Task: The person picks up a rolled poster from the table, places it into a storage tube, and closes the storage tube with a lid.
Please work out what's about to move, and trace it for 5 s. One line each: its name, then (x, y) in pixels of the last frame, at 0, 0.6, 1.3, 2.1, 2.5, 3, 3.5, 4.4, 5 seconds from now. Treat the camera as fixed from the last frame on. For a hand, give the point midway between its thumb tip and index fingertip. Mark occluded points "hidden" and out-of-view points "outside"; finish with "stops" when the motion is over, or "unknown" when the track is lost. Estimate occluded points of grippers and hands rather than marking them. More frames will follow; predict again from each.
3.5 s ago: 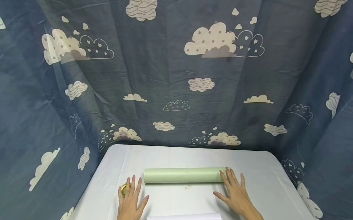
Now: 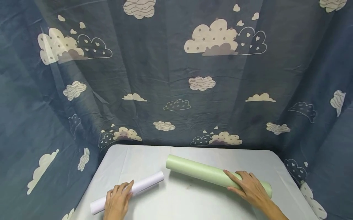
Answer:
light green storage tube: (218, 176) (217, 182) (210, 184) (205, 189) (202, 191) (202, 192) (205, 192) (204, 191) (202, 192)
rolled white poster: (128, 193) (125, 178) (133, 179) (138, 185) (138, 187) (136, 187) (134, 184) (135, 185) (139, 187)
left hand: (140, 185) (135, 173) (143, 175) (147, 181) (151, 182) (148, 182) (127, 175) (131, 177) (139, 180)
right hand: (229, 178) (229, 183) (223, 185) (218, 190) (216, 190) stops

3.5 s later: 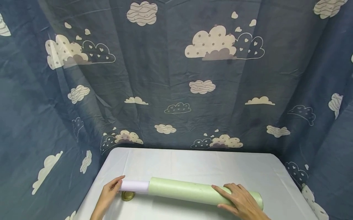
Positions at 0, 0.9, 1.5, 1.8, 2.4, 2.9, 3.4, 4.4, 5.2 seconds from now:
round gold lid: (128, 195) (128, 195) (128, 195) (128, 195) (128, 195) (128, 195) (128, 195) (130, 190) (131, 184)
left hand: (128, 177) (132, 179) (140, 182) (146, 184) (150, 187) (147, 187) (127, 194) (138, 188) (139, 182)

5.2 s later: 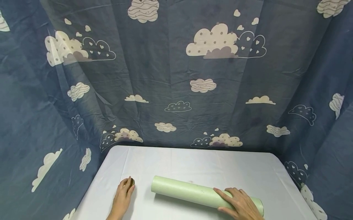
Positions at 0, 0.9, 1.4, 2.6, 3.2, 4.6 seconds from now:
light green storage tube: (207, 196) (202, 195) (201, 195) (192, 196) (196, 204) (183, 199)
round gold lid: (131, 183) (145, 183) (145, 182) hidden hidden hidden
left hand: (139, 180) (152, 175) (152, 175) (141, 182) (145, 190) (169, 198)
right hand: (220, 196) (215, 195) (214, 196) (207, 195) (210, 200) (210, 195)

